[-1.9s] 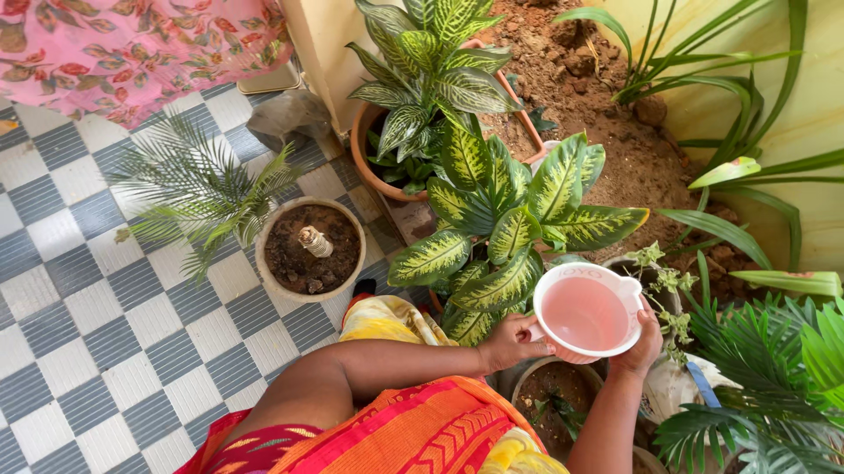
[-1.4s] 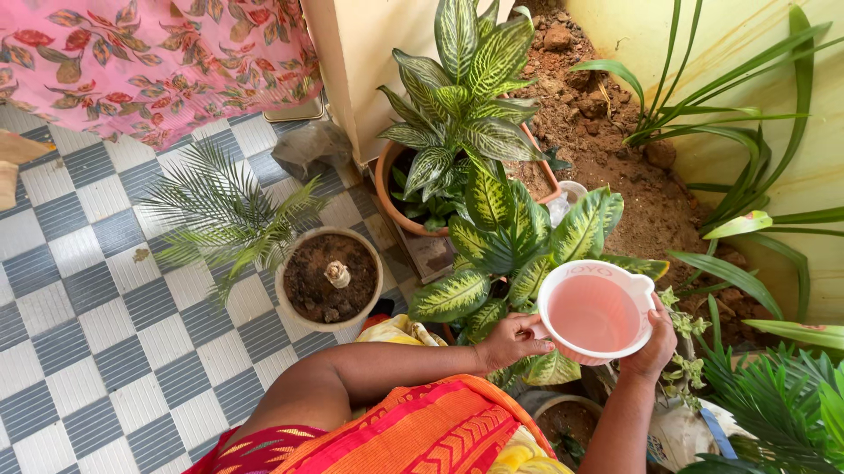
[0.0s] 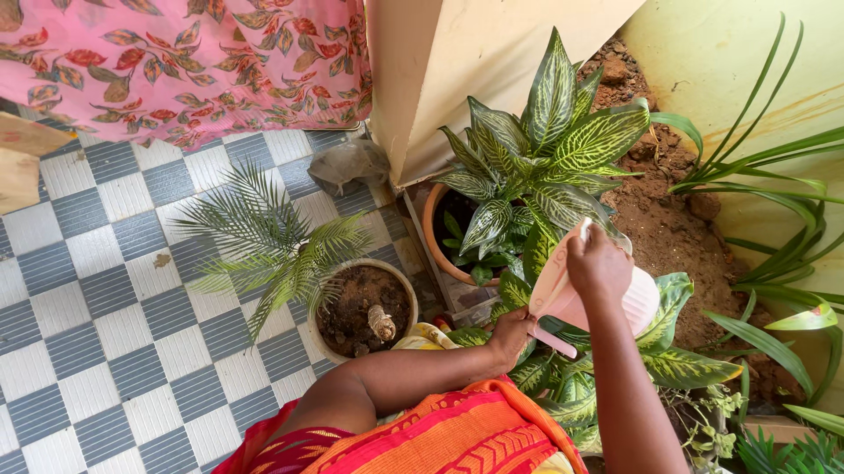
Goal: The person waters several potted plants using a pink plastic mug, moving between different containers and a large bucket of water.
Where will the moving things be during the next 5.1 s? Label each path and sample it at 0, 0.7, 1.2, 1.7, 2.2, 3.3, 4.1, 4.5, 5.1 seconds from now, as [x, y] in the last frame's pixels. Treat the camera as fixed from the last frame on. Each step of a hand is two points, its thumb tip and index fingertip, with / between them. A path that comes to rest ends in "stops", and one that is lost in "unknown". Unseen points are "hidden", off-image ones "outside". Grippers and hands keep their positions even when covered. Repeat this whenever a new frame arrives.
pink plastic mug with white rim: [593, 287] [582, 287] [581, 273] [585, 283] [581, 277] [578, 279] [582, 281] [575, 278] [582, 268]
left hand: [536, 320]/[541, 321] [546, 318]/[551, 302] [537, 313]/[540, 309] [549, 318]/[552, 306] [542, 315]/[546, 301] [542, 314]/[546, 301] [544, 310]/[542, 307] [537, 311]/[542, 297] [534, 310]/[541, 299]
right hand: [576, 237]/[593, 226] [625, 251]/[626, 239] [561, 230]/[576, 217] [641, 263]/[633, 244] [597, 234]/[607, 223] [608, 243]/[616, 230] [639, 261]/[635, 243] [612, 241]/[620, 228] [567, 224]/[583, 212]

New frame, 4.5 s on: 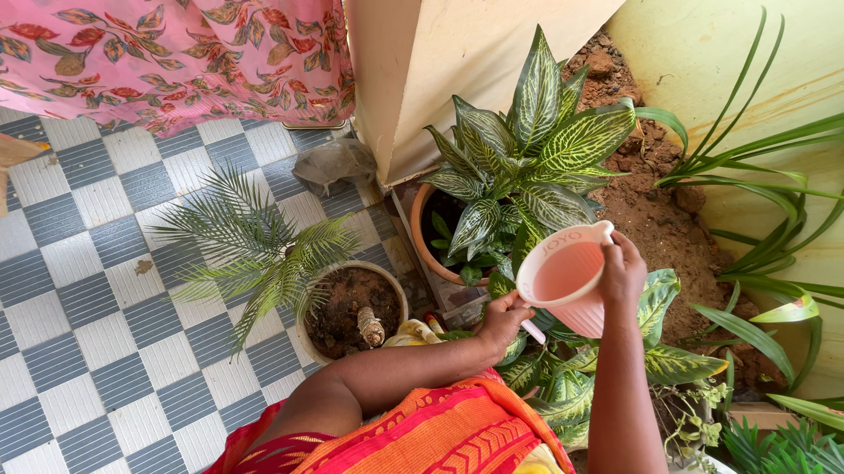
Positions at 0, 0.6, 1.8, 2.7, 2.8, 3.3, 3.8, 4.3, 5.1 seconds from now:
right hand: [608, 243]/[616, 229] [563, 225]/[579, 213] [558, 229]/[577, 214] [606, 243]/[617, 229] [590, 238]/[606, 224] [589, 242]/[601, 228] [635, 261]/[636, 242] [566, 229]/[587, 212] [623, 252]/[631, 235]

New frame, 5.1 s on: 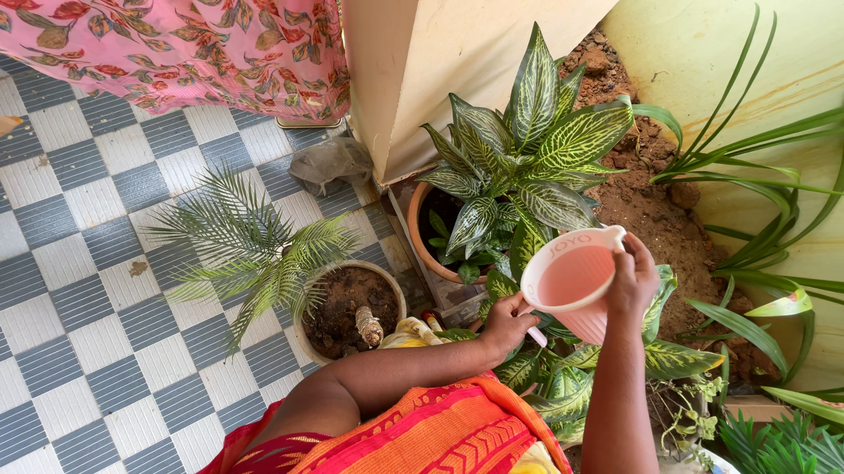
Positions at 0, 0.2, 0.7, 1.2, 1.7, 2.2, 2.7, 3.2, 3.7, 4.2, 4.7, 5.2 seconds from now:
pink plastic mug with white rim: [575, 282] [581, 277] [569, 272] [574, 279] [582, 272] [584, 292] [576, 284] [570, 267] [577, 285] [578, 270] [585, 278] [593, 270]
left hand: [537, 319]/[542, 299] [535, 318]/[539, 299] [533, 314]/[536, 297] [535, 317]/[535, 294] [528, 313]/[536, 300] [537, 313]/[530, 283] [527, 299]/[529, 277] [520, 285]/[519, 260] [528, 298]/[532, 278] [517, 287]/[522, 272] [534, 298]/[537, 276] [526, 293]/[533, 279]
right hand: [621, 250]/[629, 234] [593, 240]/[600, 221] [605, 239]/[606, 219] [621, 249]/[624, 232] [566, 222]/[568, 203] [645, 269]/[642, 252] [618, 238]/[623, 228] [616, 232]/[621, 209] [628, 243]/[627, 229] [595, 221]/[612, 207] [643, 255]/[644, 235] [594, 215]/[613, 194]

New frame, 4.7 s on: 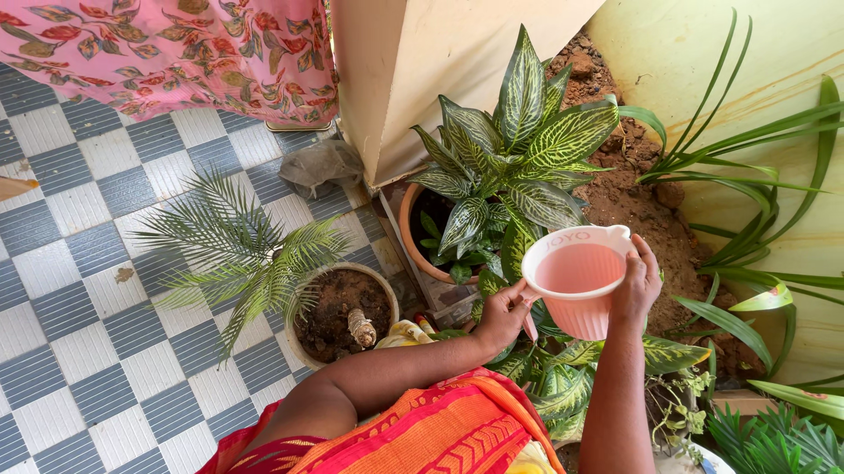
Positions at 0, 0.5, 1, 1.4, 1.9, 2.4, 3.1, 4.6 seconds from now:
pink plastic mug with white rim: [579, 279] [586, 271] [576, 268] [579, 270] [569, 263] [574, 267] [567, 260] [571, 269]
left hand: [530, 301]/[532, 279] [522, 296]/[529, 282] [532, 296]/[531, 268] [526, 295]/[532, 278] [525, 292]/[523, 268] [526, 291]/[525, 268] [521, 287]/[517, 265] [529, 298]/[532, 284]
right hand: [635, 255]/[635, 235] [585, 217]/[603, 196] [642, 256]/[638, 232] [612, 240]/[620, 220] [624, 235]/[626, 211] [624, 239]/[627, 221] [619, 234]/[623, 209] [621, 245]/[624, 224]

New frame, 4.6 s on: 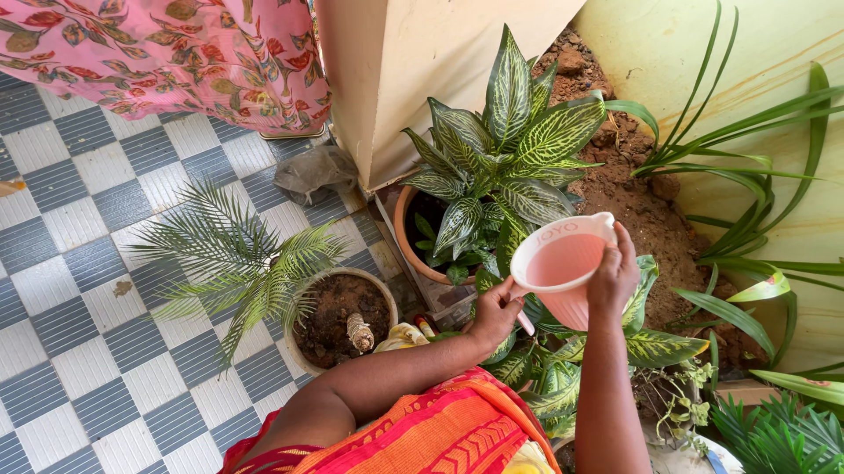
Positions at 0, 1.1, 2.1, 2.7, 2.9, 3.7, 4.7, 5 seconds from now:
pink plastic mug with white rim: [566, 269] [563, 271] [551, 258] [567, 257] [568, 249] [555, 252] [592, 313] [623, 374]
left hand: [524, 298]/[527, 285] [522, 300]/[523, 277] [512, 293]/[508, 266] [516, 294]/[522, 297] [516, 292]/[524, 296] [514, 277]/[519, 269] [532, 316]/[534, 292] [553, 363]/[560, 337]
right hand: [614, 245]/[618, 224] [617, 249]/[618, 226] [604, 242]/[606, 218] [554, 223]/[563, 199] [516, 220]/[526, 195] [597, 226]/[602, 205] [641, 336]/[655, 319] [664, 416]/[687, 401]

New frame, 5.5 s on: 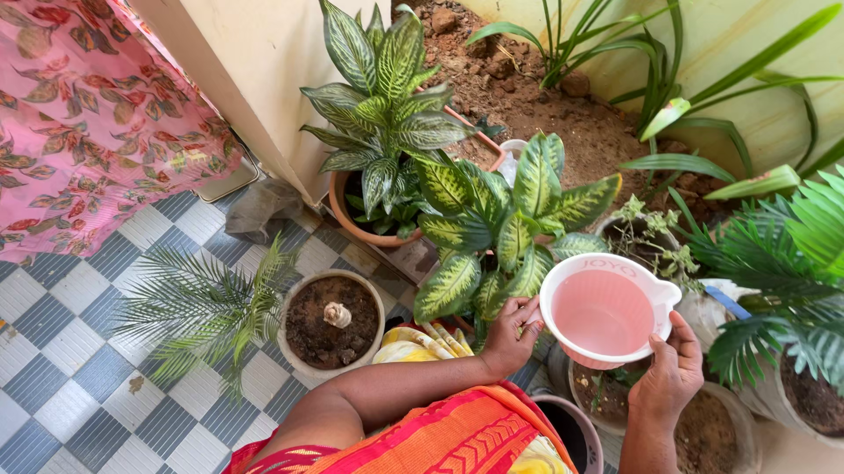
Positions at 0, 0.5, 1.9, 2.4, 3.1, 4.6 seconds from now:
pink plastic mug with white rim: [603, 311] [625, 432] outside outside outside [489, 445]
left hand: [540, 322]/[539, 296] [562, 425]/[565, 395] outside outside outside [465, 431]/[472, 422]
right hand: [658, 337]/[673, 316] outside/[700, 456] outside outside outside [493, 464]/[499, 464]

